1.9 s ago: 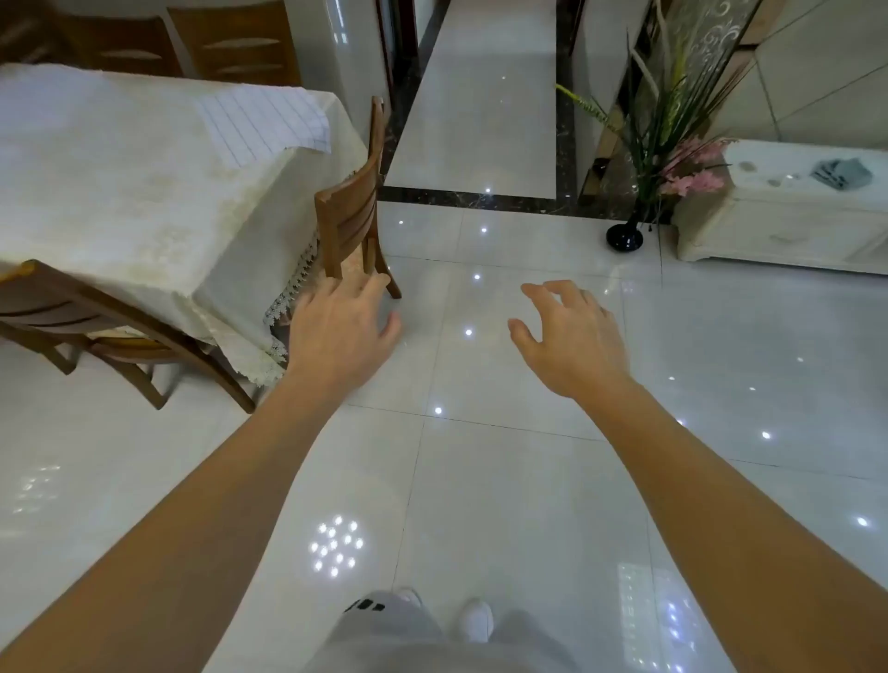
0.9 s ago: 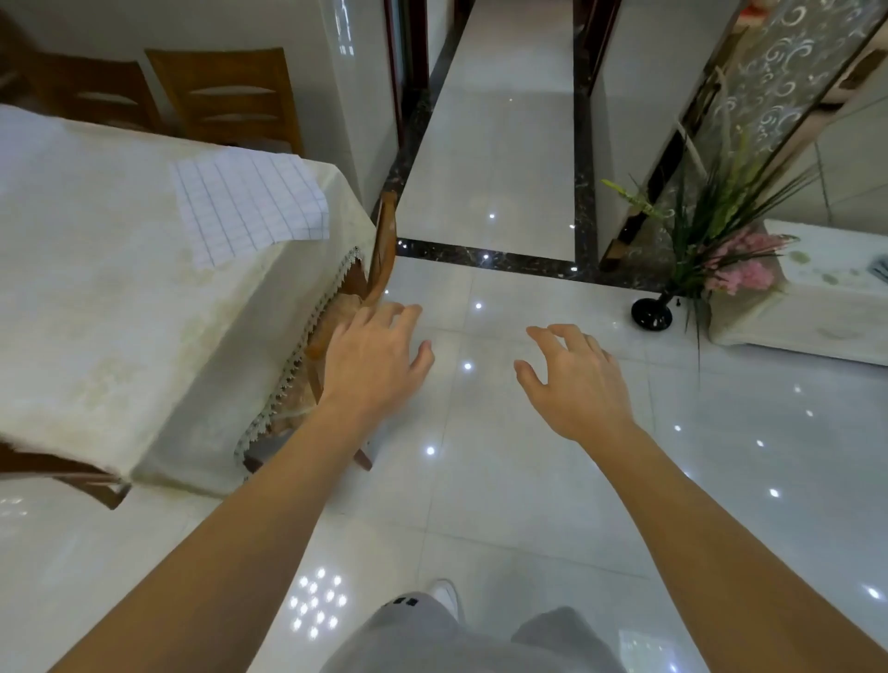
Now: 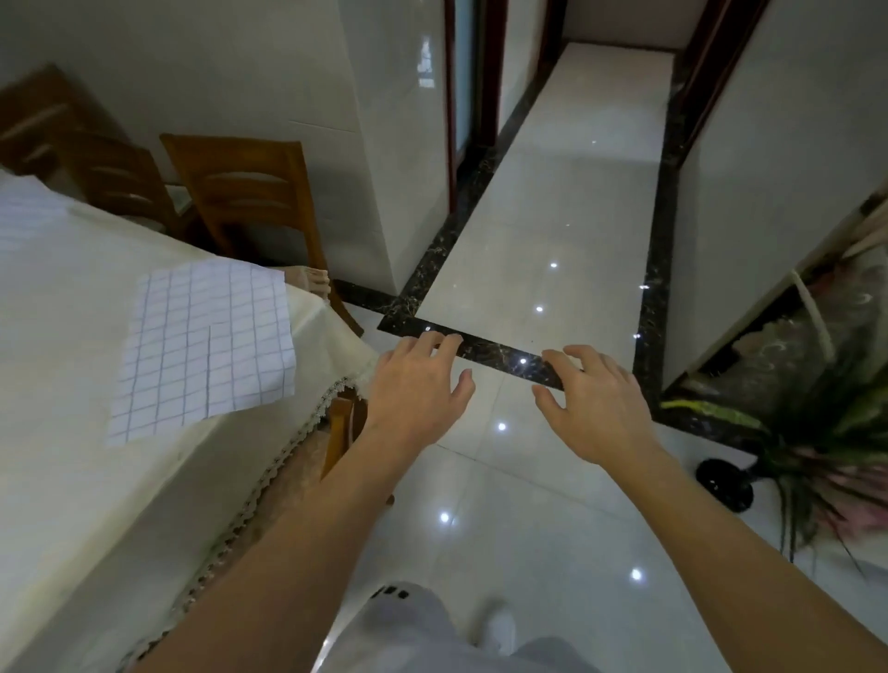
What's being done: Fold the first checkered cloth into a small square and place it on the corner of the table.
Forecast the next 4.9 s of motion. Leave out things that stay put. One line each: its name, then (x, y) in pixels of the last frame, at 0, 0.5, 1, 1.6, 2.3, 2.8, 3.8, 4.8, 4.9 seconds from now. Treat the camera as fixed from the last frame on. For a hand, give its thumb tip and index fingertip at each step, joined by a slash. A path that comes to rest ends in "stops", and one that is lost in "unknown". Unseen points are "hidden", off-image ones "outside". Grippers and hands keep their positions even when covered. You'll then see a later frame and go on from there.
white checkered cloth: (208, 344) (208, 344) (208, 344) (208, 344) (208, 344) (208, 344) (208, 329) (193, 309) (189, 316)
left hand: (468, 369)/(452, 333) (398, 270)/(382, 258) (300, 248)/(289, 258) (273, 295)/(258, 305) (285, 313)/(258, 323) (282, 322)/(261, 327) (279, 367)/(247, 350) (244, 310)/(218, 323) (204, 330)/(188, 348)
right hand: (540, 389)/(551, 359) (453, 275)/(457, 257) (352, 245)/(346, 233) (279, 268)/(260, 267) (285, 295)/(259, 301) (284, 305)/(258, 309) (271, 278)/(246, 291) (235, 250)/(222, 264) (208, 250)/(205, 269)

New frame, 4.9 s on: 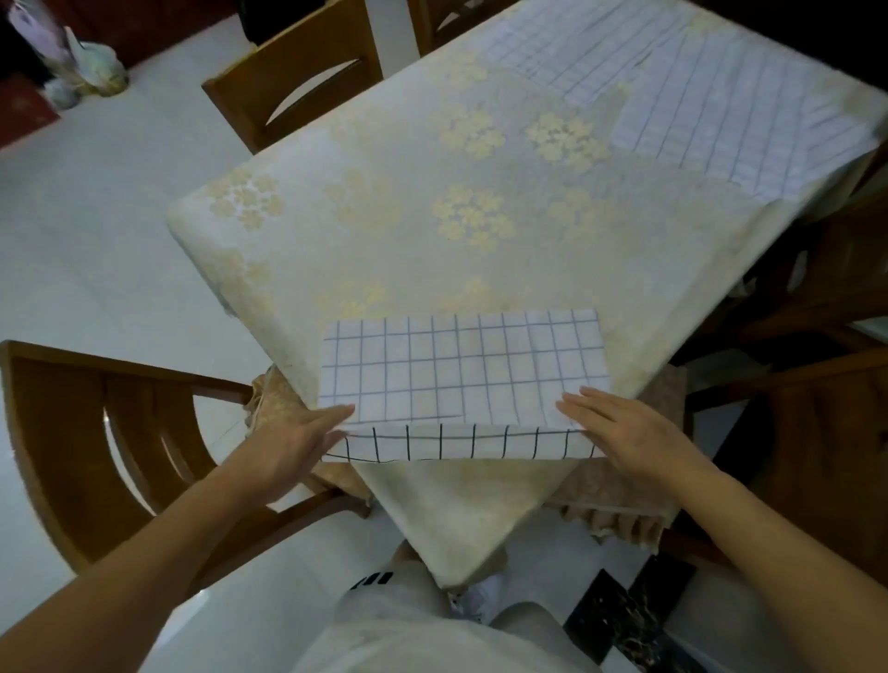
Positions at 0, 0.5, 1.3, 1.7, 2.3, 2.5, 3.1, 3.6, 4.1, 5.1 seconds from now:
white checkered cloth: (465, 387) (471, 380) (470, 378) (463, 384) (464, 382) (461, 382) (457, 378) (438, 389) (445, 368) (474, 365)
left hand: (344, 434)/(355, 402) (352, 313)/(355, 306) (450, 371)/(442, 332) (449, 371)/(439, 332) (448, 365)/(445, 328) (418, 361)/(414, 325) (402, 376)/(400, 338) (520, 354)/(555, 335) (589, 337)/(608, 344) (600, 342)/(613, 349)
right hand: (581, 425)/(565, 409) (547, 301)/(537, 302) (484, 357)/(502, 334) (464, 361)/(486, 329) (484, 338)/(507, 306) (537, 348)/(558, 315) (536, 363)/(559, 327) (566, 375)/(587, 359) (596, 378)/(618, 367) (605, 364)/(614, 369)

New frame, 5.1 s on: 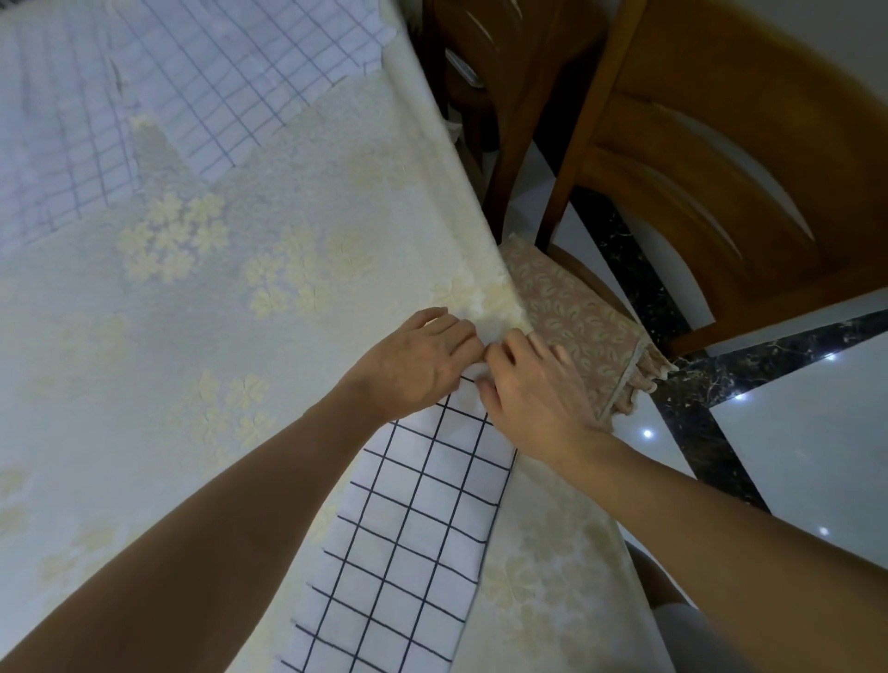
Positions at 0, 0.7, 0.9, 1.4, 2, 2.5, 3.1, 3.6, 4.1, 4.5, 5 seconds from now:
white checkered cloth: (409, 513) (420, 483) (409, 490) (354, 647) (376, 591) (373, 594) (396, 581) (395, 579) (392, 587) (404, 580) (382, 595)
left hand: (456, 365)/(472, 352) (450, 307)/(467, 289) (427, 302)/(447, 283) (338, 473)/(365, 441) outside/(353, 638) outside/(348, 610) (409, 552)/(347, 510) (445, 608)/(377, 561) (400, 616)/(334, 569) (389, 580)/(366, 513) (389, 476)/(403, 457)
right hand: (487, 375)/(497, 364) (488, 313)/(483, 309) (472, 309)/(465, 305) (399, 485)/(389, 484) outside (394, 620)/(380, 580) (379, 520)/(361, 448) (404, 548)/(388, 466) (392, 548)/(384, 467) (450, 491)/(446, 432) (447, 493)/(453, 478)

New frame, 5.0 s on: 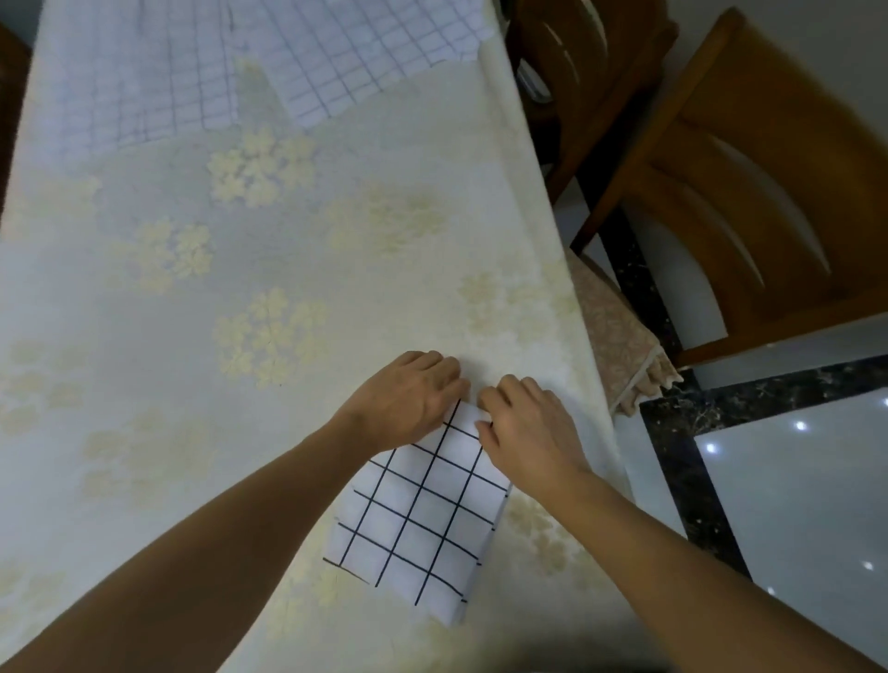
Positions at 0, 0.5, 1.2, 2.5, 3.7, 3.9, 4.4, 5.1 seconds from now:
white checkered cloth: (419, 502) (420, 502) (468, 414) (464, 442) stops
left hand: (442, 400)/(452, 390) (450, 407)/(460, 395) (456, 342)/(487, 317) (412, 485)/(437, 461) (451, 433)/(435, 378) (432, 422)/(414, 370) (394, 407)/(380, 407) (397, 416)/(388, 429)
right hand: (487, 427)/(494, 414) (479, 429)/(486, 418) (514, 331)/(513, 317) (487, 501)/(487, 464) (490, 465)/(513, 402) (513, 471)/(543, 408) (542, 449)/(544, 457) (520, 444)/(522, 466)

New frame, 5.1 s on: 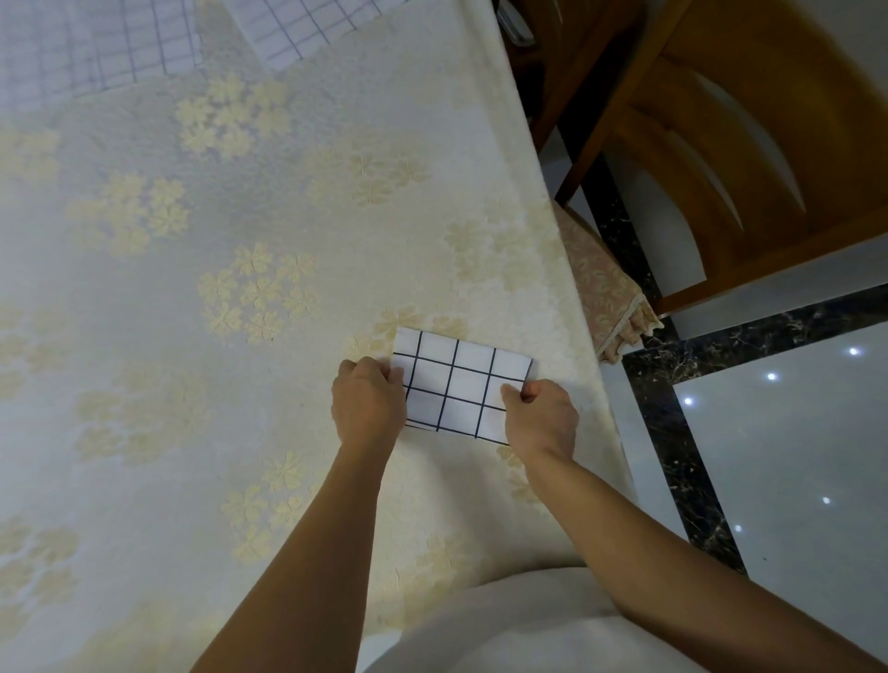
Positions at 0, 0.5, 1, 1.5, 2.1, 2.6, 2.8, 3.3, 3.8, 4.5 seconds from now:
white checkered cloth: (459, 386) (462, 371) (481, 388) (511, 395) (533, 589) outside outside outside outside outside
left hand: (391, 364)/(382, 377) (399, 370)/(395, 381) (416, 414)/(432, 423) (450, 437)/(463, 437) outside/(519, 668) outside outside outside outside outside
right hand: (511, 384)/(513, 405) (517, 360)/(516, 363) (540, 342)/(542, 358) (554, 333)/(557, 343) (520, 485)/(524, 490) outside outside outside outside outside

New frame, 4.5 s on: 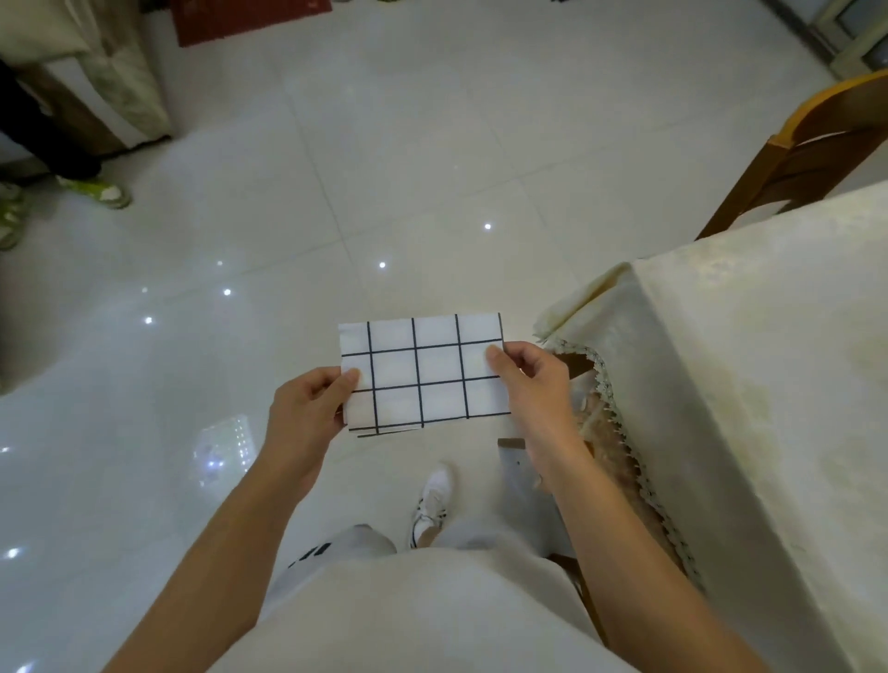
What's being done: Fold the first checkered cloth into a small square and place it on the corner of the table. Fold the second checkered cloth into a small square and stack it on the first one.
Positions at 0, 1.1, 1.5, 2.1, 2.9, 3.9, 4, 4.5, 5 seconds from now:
white checkered cloth: (423, 373) (563, 218) (630, 265) (741, 306) (749, 329) (765, 312) stops
left hand: (353, 376)/(365, 386) (532, 169)/(521, 181) (614, 207)/(606, 215) (724, 248)/(715, 256) (737, 274)/(725, 278) (752, 239)/(768, 216) (743, 228)/(754, 208) (663, 200)/(671, 187) (660, 186)/(651, 181)
right hand: (490, 350)/(490, 362) (610, 252)/(601, 249) (667, 314)/(660, 307) (787, 355)/(786, 350) (797, 371)/(788, 379) (781, 305)/(823, 304) (773, 281)/(808, 288) (693, 229)/(723, 242) (676, 229)/(711, 228)

